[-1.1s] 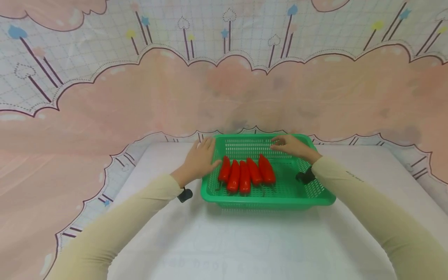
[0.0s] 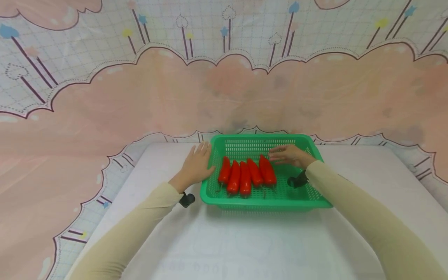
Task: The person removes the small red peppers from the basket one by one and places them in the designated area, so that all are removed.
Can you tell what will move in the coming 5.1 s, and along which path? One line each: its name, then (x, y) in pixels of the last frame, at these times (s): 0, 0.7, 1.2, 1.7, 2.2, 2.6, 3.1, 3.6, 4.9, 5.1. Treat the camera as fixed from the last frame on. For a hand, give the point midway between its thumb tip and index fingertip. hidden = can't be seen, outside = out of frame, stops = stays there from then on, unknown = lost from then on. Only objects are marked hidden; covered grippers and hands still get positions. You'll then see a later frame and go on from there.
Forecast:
small red pepper: (267, 171) (267, 171) (267, 171) (267, 171) (267, 172) (267, 171) (266, 167) (264, 161) (265, 149) (268, 148)
right hand: (265, 154) (267, 160) (266, 167) (264, 168) (262, 170) (262, 169) (262, 164) (261, 158) (263, 147) (267, 144)

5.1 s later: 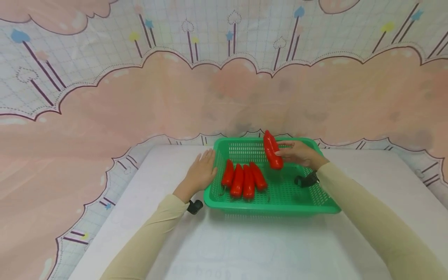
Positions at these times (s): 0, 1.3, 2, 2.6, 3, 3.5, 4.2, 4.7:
small red pepper: (272, 151) (312, 136) (342, 146) (344, 160) (341, 169) (338, 178) (342, 178) (344, 179)
right hand: (271, 148) (309, 133) (336, 143) (339, 158) unknown

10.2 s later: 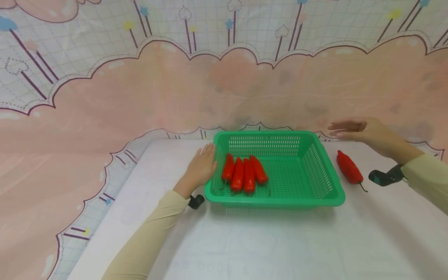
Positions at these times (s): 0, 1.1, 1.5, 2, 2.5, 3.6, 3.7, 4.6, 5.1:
right hand: (328, 130) (277, 138) (267, 141) (262, 144) (258, 144) (254, 155) (254, 156) (254, 164) (254, 166)

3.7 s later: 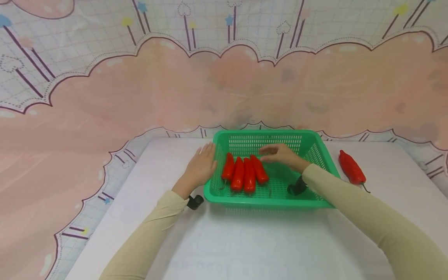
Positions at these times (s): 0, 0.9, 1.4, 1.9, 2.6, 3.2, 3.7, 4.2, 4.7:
right hand: (255, 156) (255, 163) (255, 166) (254, 169) (257, 172) (260, 172) (262, 170) (262, 165) (260, 162)

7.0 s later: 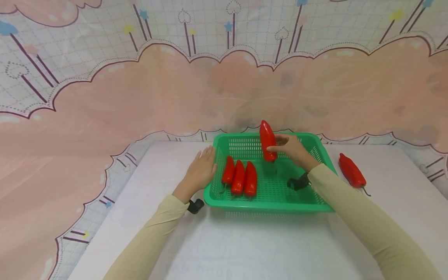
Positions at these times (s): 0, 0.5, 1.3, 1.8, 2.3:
small red pepper: (268, 142) (274, 137) (288, 131) (307, 130) (322, 129)
right hand: (264, 143) (270, 137) (287, 131) (305, 128) (319, 128)

